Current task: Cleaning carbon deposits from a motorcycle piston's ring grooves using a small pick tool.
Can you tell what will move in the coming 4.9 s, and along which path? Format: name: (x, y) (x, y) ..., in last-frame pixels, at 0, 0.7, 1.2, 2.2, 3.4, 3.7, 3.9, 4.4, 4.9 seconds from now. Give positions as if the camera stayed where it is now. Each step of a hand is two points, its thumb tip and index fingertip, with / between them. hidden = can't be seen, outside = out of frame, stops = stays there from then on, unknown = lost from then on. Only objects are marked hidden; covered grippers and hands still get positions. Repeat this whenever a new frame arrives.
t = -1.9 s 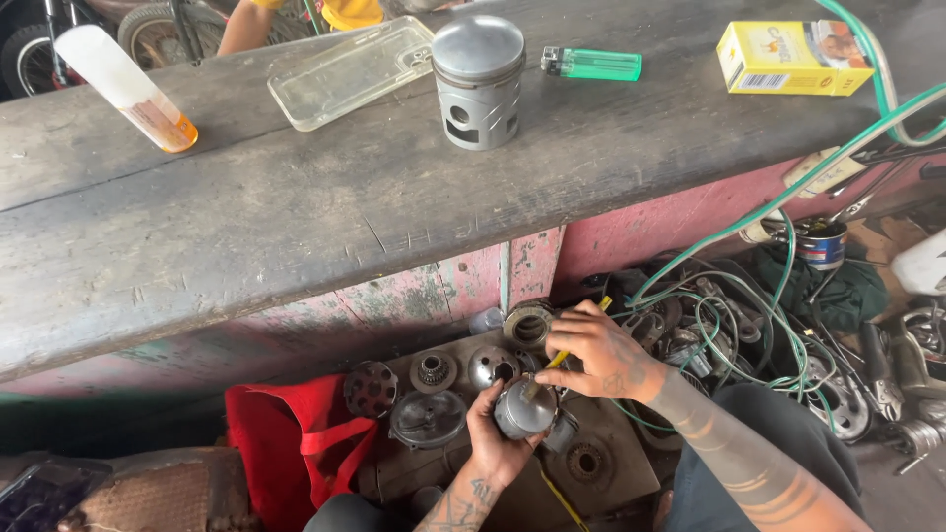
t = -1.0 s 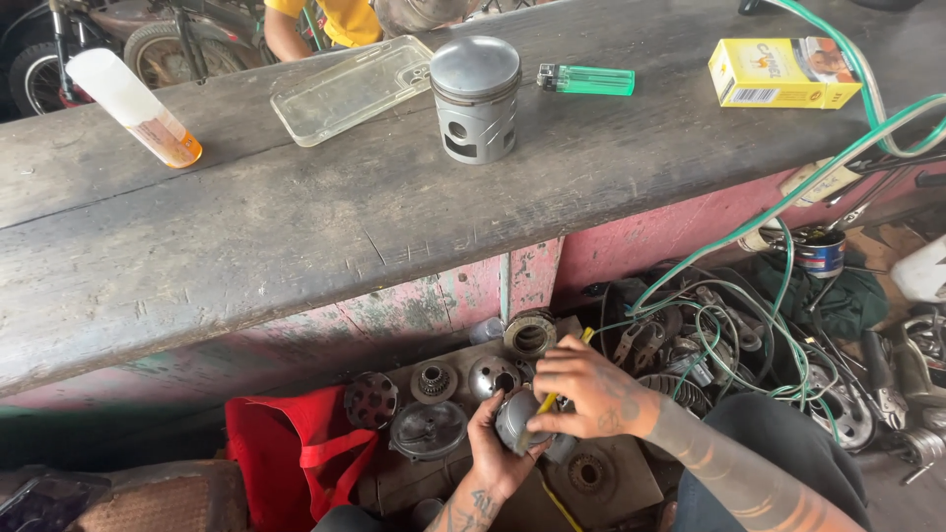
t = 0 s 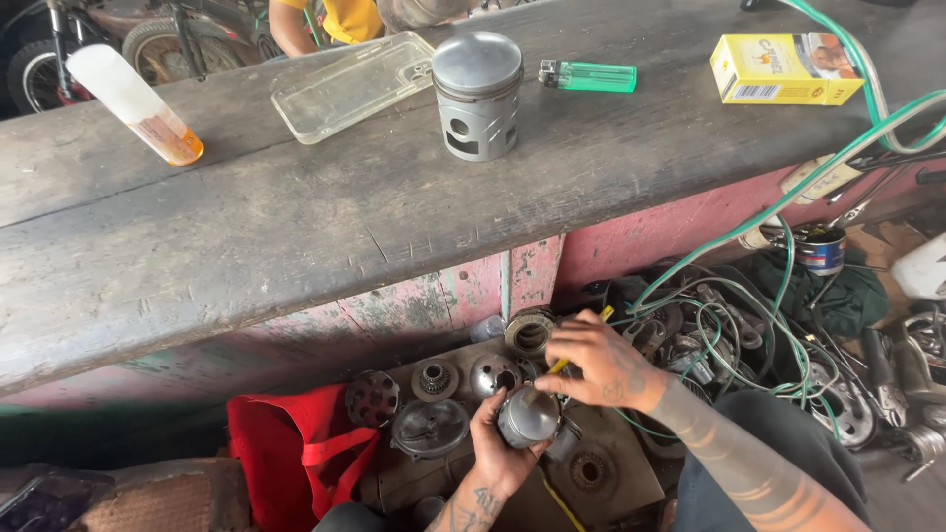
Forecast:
yellow-handled wire brush: (571, 353) (570, 353) (564, 371) (572, 354) (569, 366) (566, 375) (573, 377) (584, 370) (581, 388)
right hand: (535, 389)/(556, 373) (534, 386)/(557, 369) (525, 419)/(551, 395) (534, 388)/(560, 371) (531, 406)/(554, 384) (531, 421)/(554, 396) (536, 417)/(560, 394) (547, 408)/(575, 384) (544, 430)/(570, 403)

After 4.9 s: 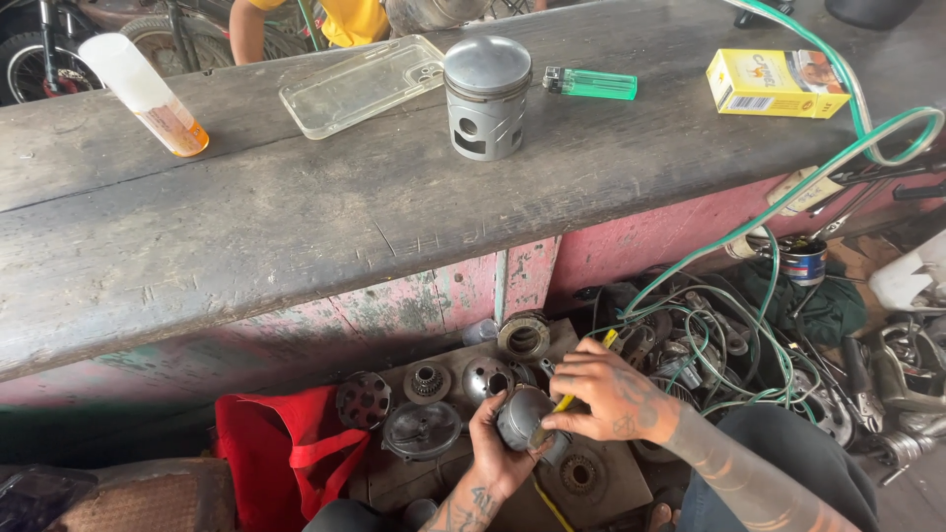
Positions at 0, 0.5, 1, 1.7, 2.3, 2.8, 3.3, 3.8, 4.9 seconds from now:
grey metal piston: (525, 420) (535, 437) (539, 480) (566, 524) (530, 510) (523, 480) (523, 462) (533, 521) outside
yellow-handled wire brush: (576, 387) (604, 401) (605, 454) (639, 494) (608, 475) (572, 430) (573, 399) (610, 475) outside
left hand: (506, 391)/(529, 393) (515, 406)/(539, 411) (518, 445)/(535, 454) (546, 485)/(570, 498) (502, 476)/(528, 479) (498, 447)/(521, 447) (495, 436)/(515, 436) (520, 493)/(530, 495) outside
right hand: (540, 428)/(565, 402) (567, 435)/(592, 418) (565, 503)/(592, 473) outside/(622, 513) (571, 523)/(589, 496) (544, 470)/(561, 445) (541, 445)/(556, 421) (571, 516)/(604, 490) outside

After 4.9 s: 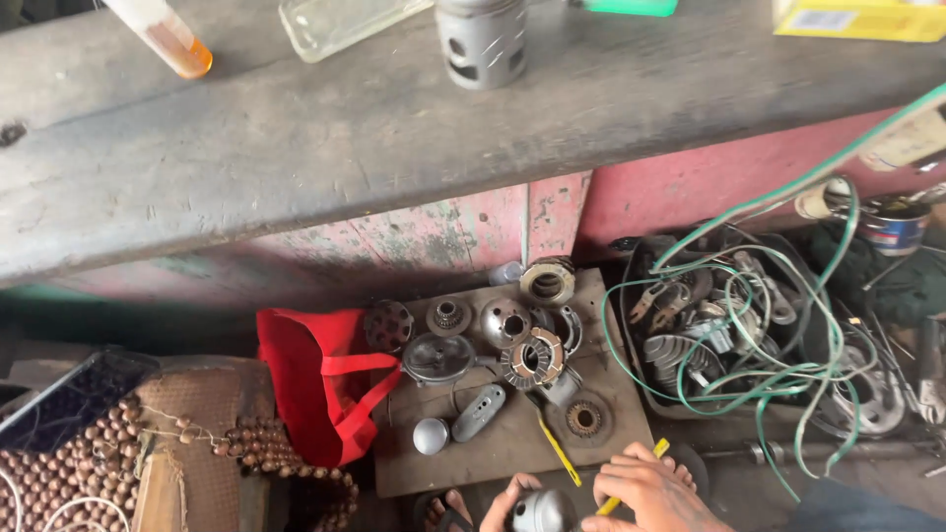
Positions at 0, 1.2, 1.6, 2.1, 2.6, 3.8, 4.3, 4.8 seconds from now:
grey metal piston: (541, 513) (548, 443) (593, 472) (551, 518) (533, 515) (517, 476) (509, 490) (526, 487)
yellow-handled wire brush: (621, 491) (648, 449) (752, 498) (667, 499) (644, 520) (627, 416) (610, 463) (642, 434)
left hand: (516, 480)/(541, 494) (522, 407)/(542, 412) (565, 433)/(586, 439) (512, 480)/(543, 479) (497, 475)/(529, 472) (484, 431)/(512, 442) (484, 446)/(501, 461) (504, 441)/(521, 456)
right hand: (582, 526)/(610, 508) (581, 475)/(620, 467) (678, 503)/(726, 504) outside/(647, 516) outside/(625, 527) (564, 470)/(617, 422) (550, 523)/(602, 472) (575, 482)/(637, 443)

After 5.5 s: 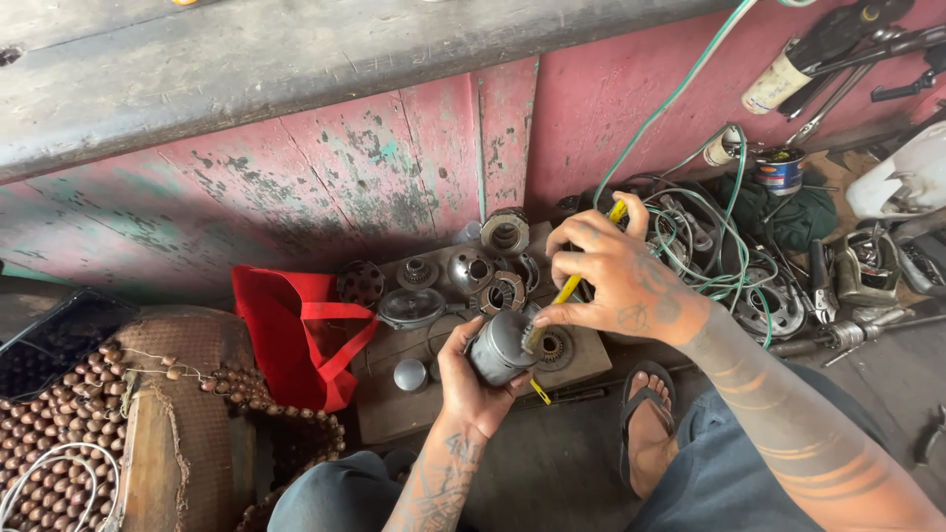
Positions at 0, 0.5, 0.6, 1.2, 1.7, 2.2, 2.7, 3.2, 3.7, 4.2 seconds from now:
grey metal piston: (503, 347) (503, 346) (505, 348) (507, 346) (514, 348) stops
yellow-handled wire brush: (578, 273) (569, 298) (574, 285) (573, 299) (588, 276) (576, 295) (586, 274) (569, 303) (583, 277) (572, 297)
right hand: (531, 322)/(573, 289) (525, 346)/(562, 314) (535, 337)/(568, 296) (532, 355)/(565, 313) (545, 327)/(578, 287) (536, 350)/(570, 307) (544, 320)/(583, 287) (533, 356)/(565, 311) (546, 323)/(577, 287) (536, 349)/(568, 308)

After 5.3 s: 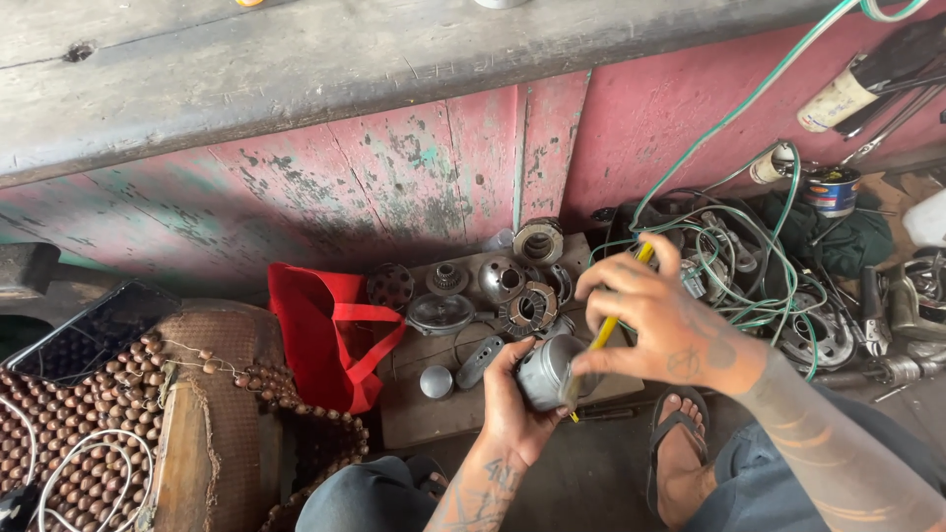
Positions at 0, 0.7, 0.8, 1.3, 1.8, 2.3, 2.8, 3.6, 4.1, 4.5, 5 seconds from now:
yellow-handled wire brush: (610, 321) (618, 301) (620, 299) (612, 306) (613, 308) (613, 299) (614, 310) (611, 298) (601, 308) (602, 314) (612, 299)
left hand: (531, 339)/(546, 349) (533, 342)/(546, 353) (535, 342)/(550, 353) (536, 342)/(549, 353) (537, 343)/(550, 355) (536, 342)/(549, 353) (537, 343)/(556, 359) (540, 344)/(558, 357) (537, 345)/(556, 359) (539, 346)/(559, 359) (543, 346)/(568, 361)
right hand: (576, 372)/(604, 334) (577, 345)/(611, 316) (577, 343)/(613, 312) (571, 355)/(603, 318) (572, 355)/(603, 317) (571, 348)/(604, 311) (570, 361)/(604, 317) (570, 346)/(603, 306) (559, 361)/(596, 319) (562, 368)/(599, 329) (568, 347)/(602, 309)

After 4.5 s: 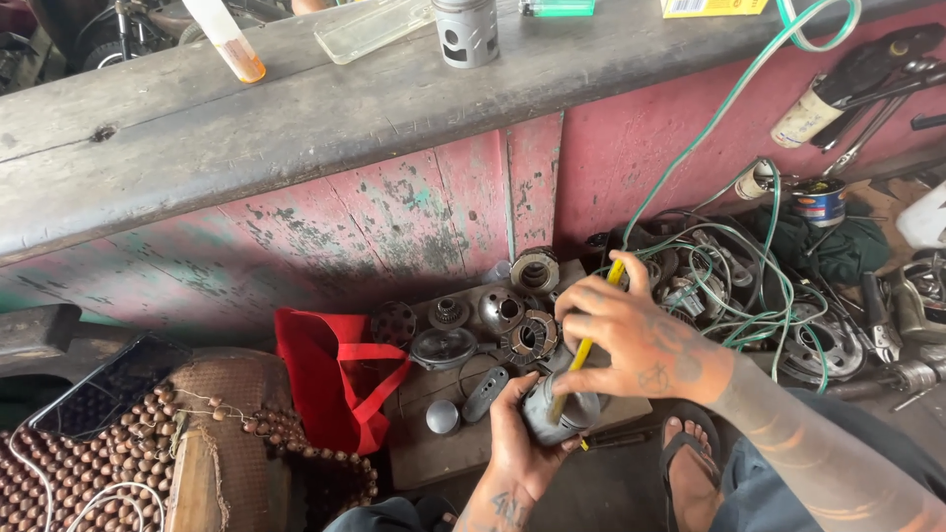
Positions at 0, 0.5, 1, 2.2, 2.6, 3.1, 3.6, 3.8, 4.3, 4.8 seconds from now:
grey metal piston: (559, 409) (564, 411) (556, 405) (536, 396) stops
yellow-handled wire brush: (588, 338) (597, 323) (593, 327) (591, 340) (601, 317) (594, 343) (604, 320) (598, 325) (594, 337) (605, 314)
left hand: (534, 374)/(555, 386) (539, 374)/(565, 387) (529, 372)/(548, 379) (509, 368)/(548, 371) stops
right hand: (553, 393)/(587, 353) (557, 373)/(590, 333) (557, 380)/(588, 336) (558, 392)/(590, 350) (566, 362)/(596, 329) (560, 394)/(593, 352) (567, 368)/(599, 330) (566, 374)/(594, 336) (558, 390)/(590, 346) (566, 363)/(599, 329)

